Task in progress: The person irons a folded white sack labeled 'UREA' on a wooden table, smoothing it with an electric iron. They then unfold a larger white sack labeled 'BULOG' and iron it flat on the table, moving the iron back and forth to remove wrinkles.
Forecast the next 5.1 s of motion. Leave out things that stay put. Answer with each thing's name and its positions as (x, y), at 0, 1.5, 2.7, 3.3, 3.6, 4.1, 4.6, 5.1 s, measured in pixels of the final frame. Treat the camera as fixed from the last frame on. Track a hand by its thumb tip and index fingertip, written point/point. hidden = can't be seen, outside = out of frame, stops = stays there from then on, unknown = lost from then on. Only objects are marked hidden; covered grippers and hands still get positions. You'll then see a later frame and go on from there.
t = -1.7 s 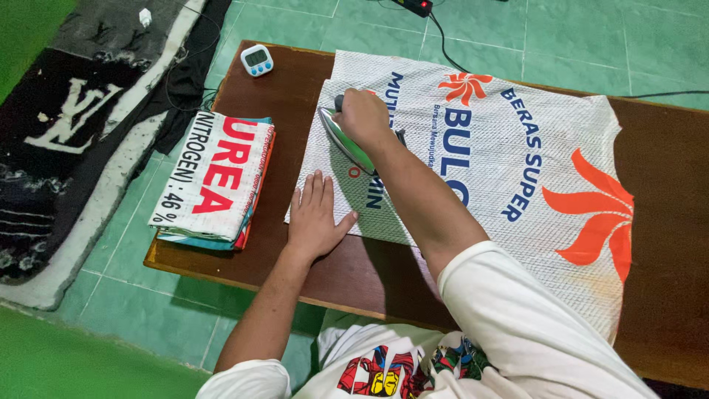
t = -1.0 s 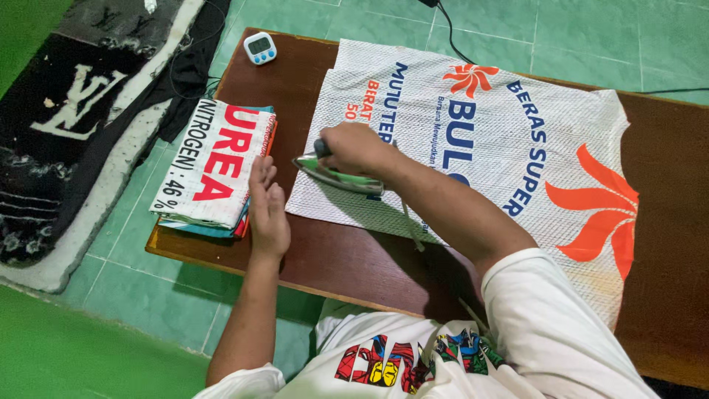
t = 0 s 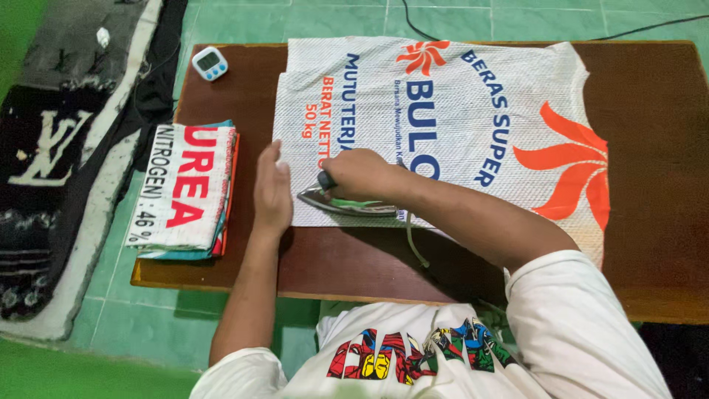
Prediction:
green and grey electric iron: (350, 197) (482, 148) (568, 172) (506, 145) (527, 147) (562, 150) (576, 161) (580, 153)
left hand: (283, 166)/(277, 144) (340, 178)/(322, 152) (375, 146)/(359, 121) (424, 155)/(407, 119) stops
right hand: (328, 198)/(332, 179) (467, 129)/(486, 118) (555, 150)/(577, 146) (491, 125)/(511, 118) (517, 123)/(540, 119) (557, 126)/(588, 123) (571, 136)/(601, 133) (580, 124)/(610, 123)

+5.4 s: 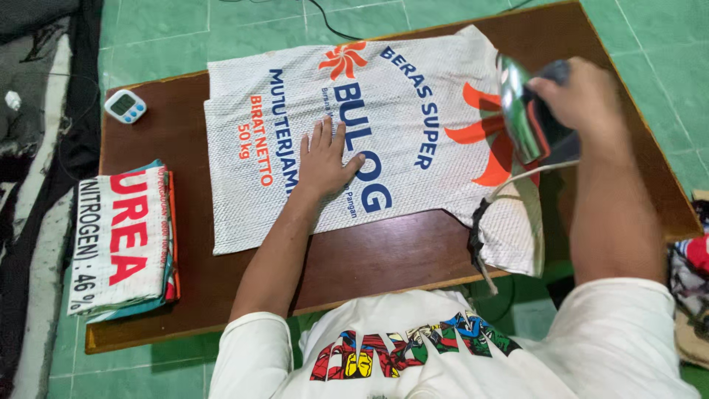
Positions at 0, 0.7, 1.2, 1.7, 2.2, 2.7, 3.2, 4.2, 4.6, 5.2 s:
green and grey electric iron: (532, 111) (591, 199) (541, 198) (501, 196) (471, 213) (478, 215) (499, 219) (482, 243) (522, 216) (497, 155)
left hand: (363, 159)/(341, 123) (449, 198)/(446, 151) (461, 267)/(466, 257) (469, 286)/(472, 275) (406, 183)/(406, 153) (461, 161)/(466, 135) (477, 149)/(484, 117) (473, 148)/(480, 116) (465, 185)/(471, 149) (481, 305)/(508, 261)
right hand: (531, 85)/(557, 79) (602, 201)/(632, 184) (544, 198)/(565, 183) (494, 203)/(502, 186) (468, 221)/(474, 204) (474, 227)/(482, 209) (493, 228)/(499, 212) (480, 258)/(485, 242) (531, 223)/(549, 208) (493, 145)/(510, 130)

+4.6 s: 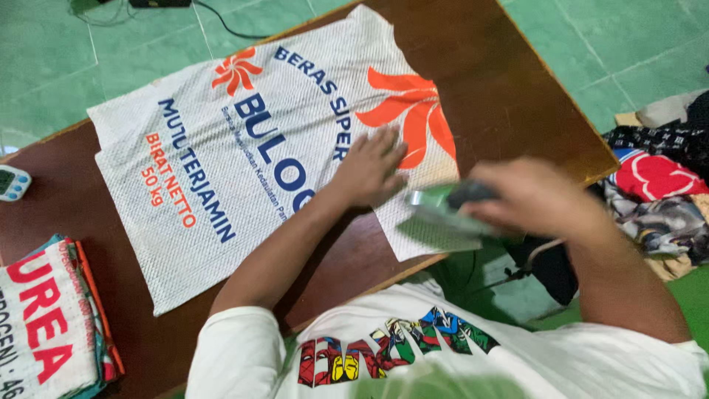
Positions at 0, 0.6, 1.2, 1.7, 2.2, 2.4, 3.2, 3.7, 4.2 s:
green and grey electric iron: (456, 207) (426, 148) (431, 126) (396, 145) (359, 179) (325, 191) (384, 138) (418, 123) (424, 122)
left hand: (406, 183)/(405, 146) (442, 298)/(458, 249) (349, 249)/(342, 223) (220, 241)/(188, 220) (204, 250)/(170, 230) (212, 253)/(184, 231) stops
right hand: (465, 213)/(479, 194) (419, 140)/(433, 122) (417, 109)/(437, 95) (378, 132)/(393, 121) (348, 186)/(350, 169) (310, 195)/(313, 176) (364, 125)/(385, 111) (403, 103)/(424, 89) (409, 101)/(431, 88)

